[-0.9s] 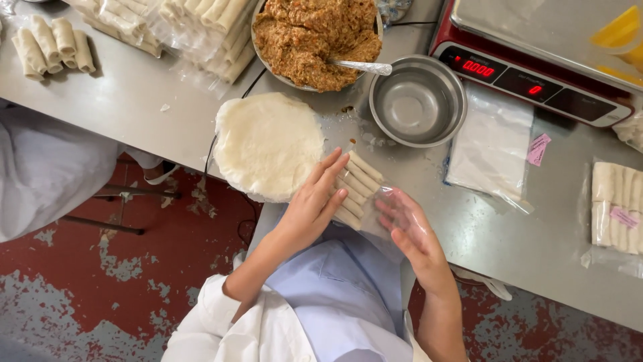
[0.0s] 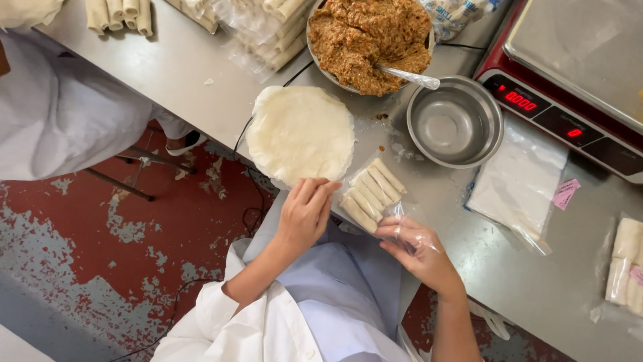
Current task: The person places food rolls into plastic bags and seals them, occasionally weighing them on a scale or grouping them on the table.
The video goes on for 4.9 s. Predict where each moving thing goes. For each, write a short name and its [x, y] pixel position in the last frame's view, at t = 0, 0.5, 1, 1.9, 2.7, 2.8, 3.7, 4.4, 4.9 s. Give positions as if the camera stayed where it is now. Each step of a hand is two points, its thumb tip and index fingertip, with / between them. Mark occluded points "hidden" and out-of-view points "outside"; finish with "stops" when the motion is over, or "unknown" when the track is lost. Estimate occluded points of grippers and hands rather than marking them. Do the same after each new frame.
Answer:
left hand: [328, 193]/[341, 187] [338, 202]/[344, 183] [330, 184]/[348, 188] [342, 220]/[339, 184] [368, 222]/[371, 182] [372, 218]/[375, 176] [371, 190]/[381, 160] [354, 202]/[368, 180] [348, 210]/[362, 200]
right hand: [378, 246]/[373, 235] [381, 245]/[363, 231] [377, 245]/[370, 238] [375, 245]/[379, 229] [366, 255]/[368, 225] [368, 255]/[373, 222] [381, 246]/[398, 199] [359, 249]/[377, 215] [432, 295]/[430, 278]

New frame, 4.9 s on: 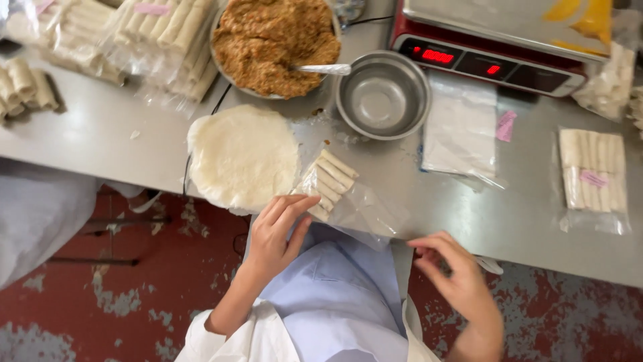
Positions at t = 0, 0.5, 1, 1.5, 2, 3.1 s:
clear plastic bag of spring rolls: [337, 191] [335, 196] [350, 207] outside outside outside
left hand: [308, 214]/[318, 200] [321, 240]/[334, 228] [305, 235]/[322, 232] [318, 233]/[333, 231] [332, 235]/[345, 234] [330, 238]/[343, 237]
right hand: [417, 261]/[411, 246] [442, 259]/[429, 243] [396, 215]/[387, 194] outside [508, 42]/outside [508, 25]/outside

